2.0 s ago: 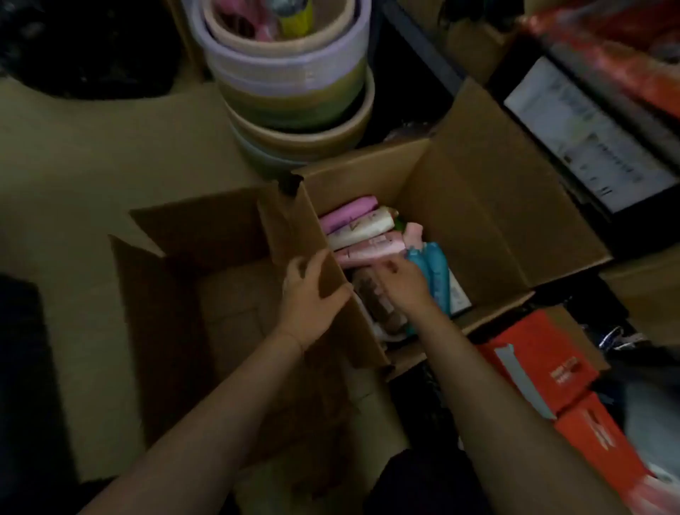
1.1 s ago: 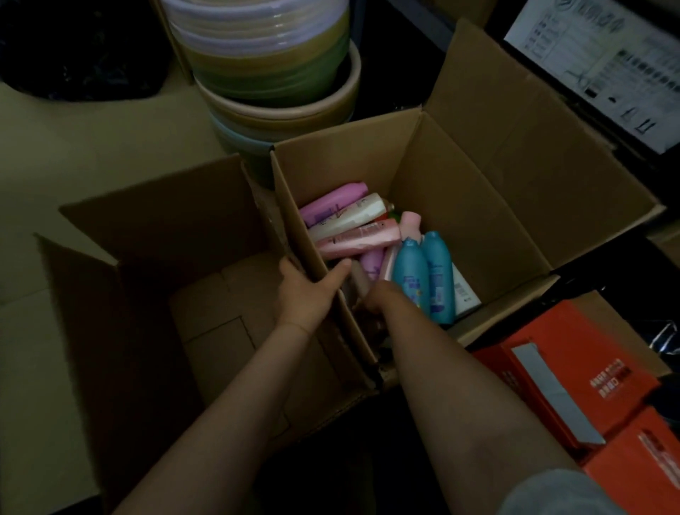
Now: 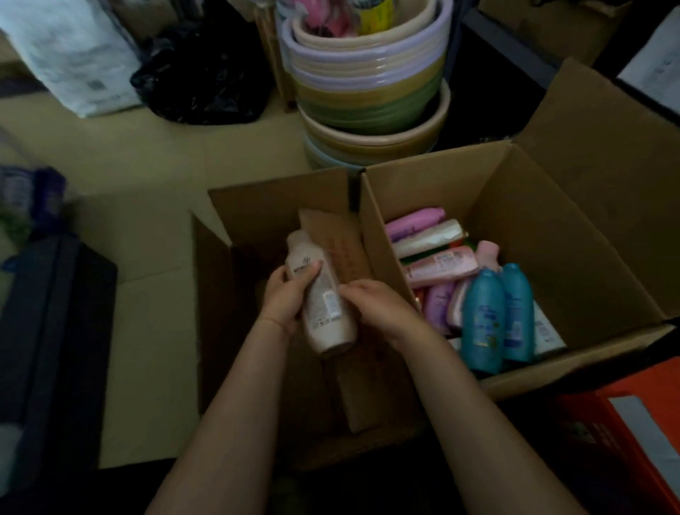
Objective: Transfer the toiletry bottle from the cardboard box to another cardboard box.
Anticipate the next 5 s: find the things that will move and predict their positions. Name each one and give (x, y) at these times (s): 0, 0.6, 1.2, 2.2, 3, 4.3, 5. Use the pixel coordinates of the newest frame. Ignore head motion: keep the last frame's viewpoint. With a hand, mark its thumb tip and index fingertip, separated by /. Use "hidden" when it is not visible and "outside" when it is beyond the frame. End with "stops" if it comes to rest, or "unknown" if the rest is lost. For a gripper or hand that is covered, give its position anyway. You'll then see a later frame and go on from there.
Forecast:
beige bottle: (321, 295) (272, 320) (314, 331) (393, 297) stops
teal bottle: (484, 321) (484, 321) (484, 321) (478, 325) (465, 288) (305, 319) (305, 319)
teal bottle: (516, 314) (516, 314) (516, 314) (511, 285) (481, 318) (310, 280) (310, 280)
tapered rose pink bottle: (440, 267) (440, 267) (440, 267) (440, 267) (440, 267) (440, 267) (405, 263)
open cardboard box: (303, 324) (292, 328) (308, 323) (321, 295) (320, 301) (306, 306) (306, 306)
left hand: (327, 265)/(311, 265) (281, 286)/(268, 281) (320, 303)/(304, 290) (440, 257)/(411, 232) (436, 249)/(414, 236) (413, 223)/(363, 213) (405, 241)/(396, 211)
right hand: (336, 288)/(333, 289) (314, 327)/(306, 301) (388, 285)/(376, 261) (470, 287)/(529, 290) (474, 246)/(505, 250) (443, 224)/(445, 220) (426, 275)/(424, 230)

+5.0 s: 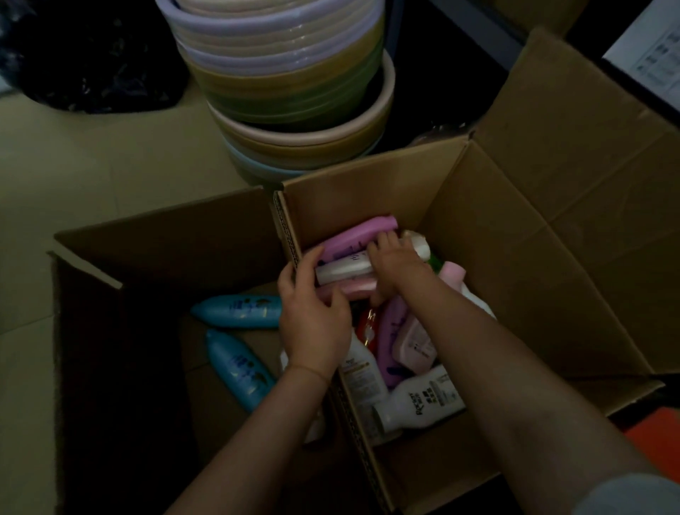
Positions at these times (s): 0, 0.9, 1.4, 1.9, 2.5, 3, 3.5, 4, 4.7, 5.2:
tapered rose pink bottle: (351, 288) (345, 302) (392, 257) (169, 308) (175, 403) (171, 418) stops
tapered pearl white bottle: (367, 262) (361, 289) (404, 281) (182, 267) (234, 384) (258, 392) stops
pale pink bottle: (423, 329) (423, 329) (423, 329) (423, 329) (423, 329) (423, 329) (437, 292) (435, 299) (436, 292) (431, 286)
open cardboard box: (218, 361) (218, 361) (218, 361) (218, 361) (222, 395) (212, 372) stops
left hand: (336, 284)/(322, 245) (331, 282)/(320, 249) (335, 277)/(324, 243) (136, 286)/(165, 271) (72, 341)/(35, 313) (359, 290)/(317, 243) (344, 286)/(337, 259) (346, 286)/(342, 265) stops
right hand: (375, 302)/(371, 245) (353, 328)/(363, 266) (388, 239)/(386, 246) (209, 252)/(220, 243) (218, 332)/(258, 309) (388, 239)/(386, 249) (372, 313)/(440, 284) (373, 327)/(438, 289) (397, 310)/(455, 296) (385, 318)/(445, 290)

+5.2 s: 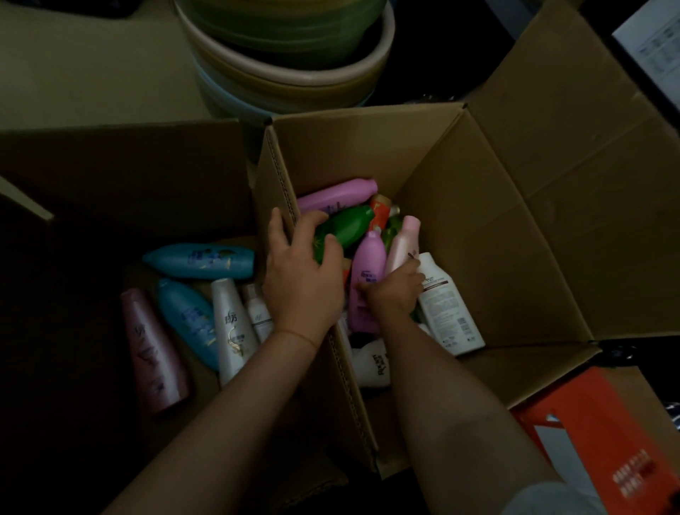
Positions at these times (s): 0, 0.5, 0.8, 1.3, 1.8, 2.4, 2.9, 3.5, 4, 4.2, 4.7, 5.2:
pale pink bottle: (404, 255) (372, 202) (231, 243) (149, 326) stops
pink-purple bottle: (367, 279) (367, 279) (367, 279) (367, 279) (356, 292) (182, 276) (180, 387) stops
dark green bottle: (344, 230) (344, 230) (344, 230) (344, 230) (344, 230) (344, 230) (344, 235) (357, 178) (201, 298) (201, 285) stops
pink-purple bottle: (337, 196) (337, 196) (337, 196) (337, 196) (337, 196) (337, 196) (337, 196) (337, 196) (337, 196) (337, 196) (324, 202) (341, 177)
left hand: (330, 237)/(330, 218) (334, 226)/(323, 204) (208, 193)/(219, 193) (326, 236)/(285, 205) (311, 246)/(274, 205) (227, 240)/(193, 233) (309, 210)/(273, 183) (298, 212)/(279, 193) (214, 257)/(188, 255) (264, 212)/(236, 203) (303, 223)/(267, 187) (306, 220)/(269, 182)
right hand: (356, 282)/(416, 260) (362, 184)/(364, 193) (309, 108)/(285, 180) (345, 235)/(359, 244) (334, 285)/(358, 286) (340, 136)/(319, 156) (329, 227)/(335, 239) (372, 149)/(361, 156) (311, 149)/(292, 164) (345, 197)/(331, 200) (316, 188)/(316, 200) (367, 161)/(351, 171)

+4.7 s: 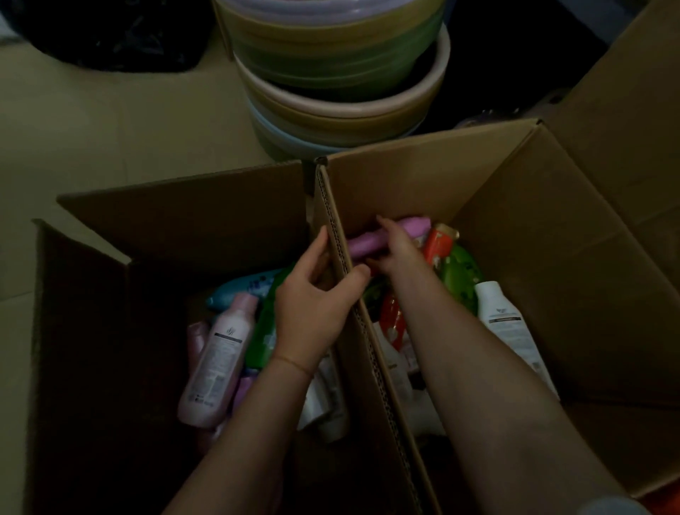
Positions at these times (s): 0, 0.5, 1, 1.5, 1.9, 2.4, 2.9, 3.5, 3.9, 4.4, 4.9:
pink-purple bottle: (385, 237) (404, 212) (227, 310) (299, 293) stops
red bottle with gold cap: (392, 319) (392, 319) (392, 319) (392, 319) (387, 308) (416, 219) (283, 339) stops
lime green bottle: (459, 284) (459, 284) (459, 284) (459, 284) (459, 284) (459, 284) (459, 284) (450, 280) (430, 265) (216, 333) (216, 333)
white shampoo bottle with pink picture: (513, 334) (513, 334) (513, 334) (513, 334) (513, 334) (513, 334) (513, 334) (513, 334) (505, 331) (498, 329) (494, 327)
left hand: (367, 267)/(326, 227) (372, 266)/(329, 222) (236, 267)/(255, 272) (399, 269)/(352, 238) (371, 273)/(327, 237) (288, 255)/(318, 268) (344, 258)/(298, 240) (382, 266)/(335, 219) (385, 260)/(330, 220) (313, 246)/(269, 221) (380, 283)/(338, 239)
right hand: (372, 219)/(372, 231) (429, 190)/(411, 200) (347, 150)/(327, 174) (405, 262)/(408, 272) (362, 302)/(376, 308) (402, 120)/(408, 149) (427, 219)/(417, 230) (416, 303)/(464, 279) (423, 212)/(419, 223) (395, 181)/(377, 186) (465, 330)/(506, 315)

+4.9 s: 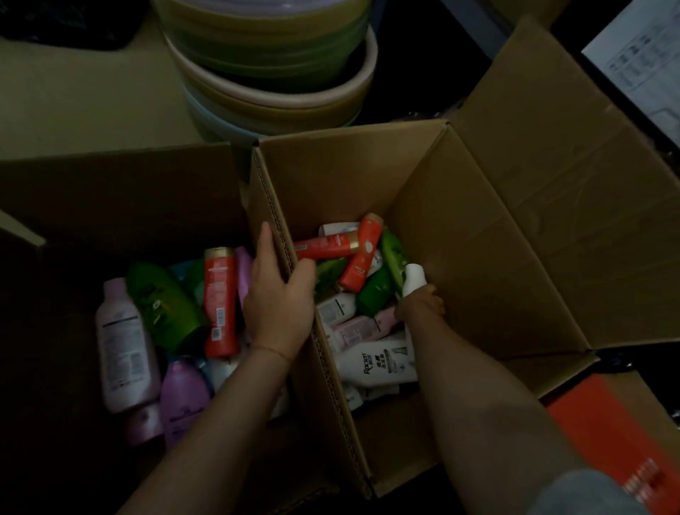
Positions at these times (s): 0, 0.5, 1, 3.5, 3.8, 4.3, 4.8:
white shampoo bottle with pink picture: (415, 303) (347, 218) (244, 269) (251, 448) stops
red bottle with gold cap: (327, 246) (327, 246) hidden (332, 248) (349, 236) (227, 212) (95, 311)
lime green bottle: (329, 274) hidden hidden hidden (334, 273) (270, 271) (226, 290)
left hand: (305, 257)/(267, 217) (283, 231)/(273, 227) (194, 226)/(227, 235) (296, 259)/(261, 212) (298, 253)/(258, 207) (120, 244)/(147, 237) (321, 246)/(271, 219)
right hand: (394, 309)/(429, 295) (344, 180)/(325, 191) (244, 177)/(255, 222) (317, 236)/(300, 249) (340, 217)/(349, 233) (171, 220)/(200, 187) (350, 202)/(346, 210)

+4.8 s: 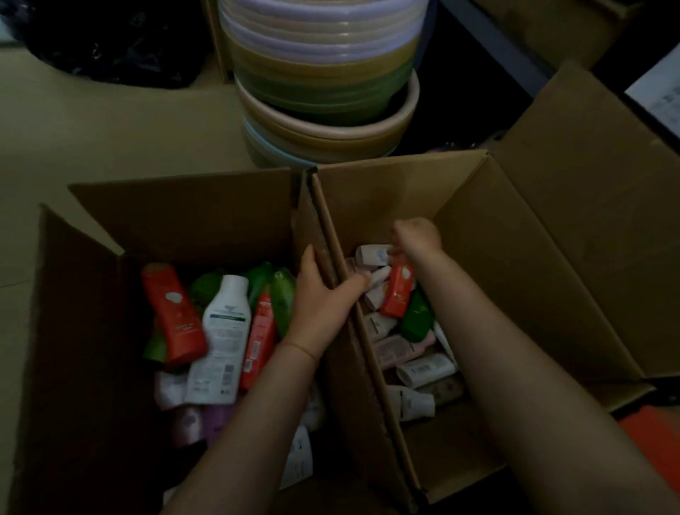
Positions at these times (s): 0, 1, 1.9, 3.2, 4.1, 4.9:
red bottle with gold cap: (398, 288) (399, 213) (273, 312) stops
lime green bottle: hidden hidden (423, 270) (195, 345) stops
white shampoo bottle with green picture: (444, 342) (444, 342) (444, 342) (444, 342) (390, 237) (238, 318)
left hand: (373, 263)/(323, 238) (337, 247)/(322, 249) (354, 256)/(320, 226) (362, 262)/(304, 234) (313, 247)/(317, 254) (371, 252)/(328, 216)
right hand: (392, 224)/(388, 232) (413, 187)/(370, 221) (409, 288)/(437, 281) (394, 252)/(386, 263) (385, 200)/(369, 222) (391, 260)/(394, 268)

